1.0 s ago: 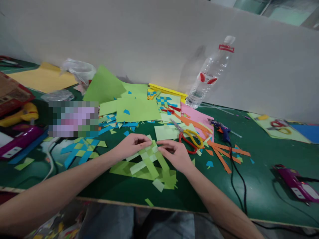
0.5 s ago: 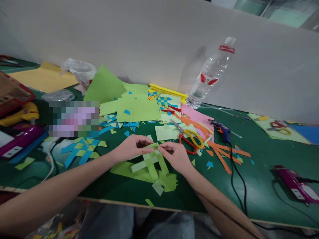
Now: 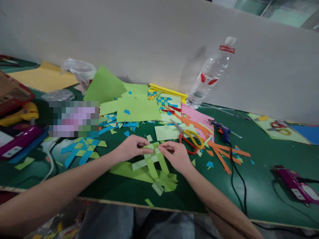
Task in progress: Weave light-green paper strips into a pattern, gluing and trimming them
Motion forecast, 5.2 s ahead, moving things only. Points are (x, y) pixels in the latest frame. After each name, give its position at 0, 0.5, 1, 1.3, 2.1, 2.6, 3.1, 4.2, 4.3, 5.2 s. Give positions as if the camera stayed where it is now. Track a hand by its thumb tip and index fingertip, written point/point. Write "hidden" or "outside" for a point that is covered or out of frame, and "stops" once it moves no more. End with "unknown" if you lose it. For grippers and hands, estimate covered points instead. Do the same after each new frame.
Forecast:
woven light-green paper strip lattice: (152, 159) (152, 158) (151, 159) (151, 159) (150, 160) (150, 161) (150, 155) (150, 155) (149, 155) (148, 150)
left hand: (155, 152)/(149, 153) (154, 150)/(147, 153) (154, 148)/(150, 151) (153, 149)/(151, 152) (154, 149)/(153, 151) (154, 151)/(152, 154) (152, 144)/(150, 148) (152, 143)/(148, 149) (152, 143)/(148, 149) (150, 136)/(149, 137)
right hand: (159, 148)/(158, 150) (156, 150)/(157, 152) (157, 151)/(157, 154) (157, 150)/(156, 147) (157, 150)/(155, 147) (158, 149)/(156, 152) (157, 149)/(157, 149) (156, 151)/(158, 155) (156, 151)/(159, 156) (161, 145)/(160, 142)

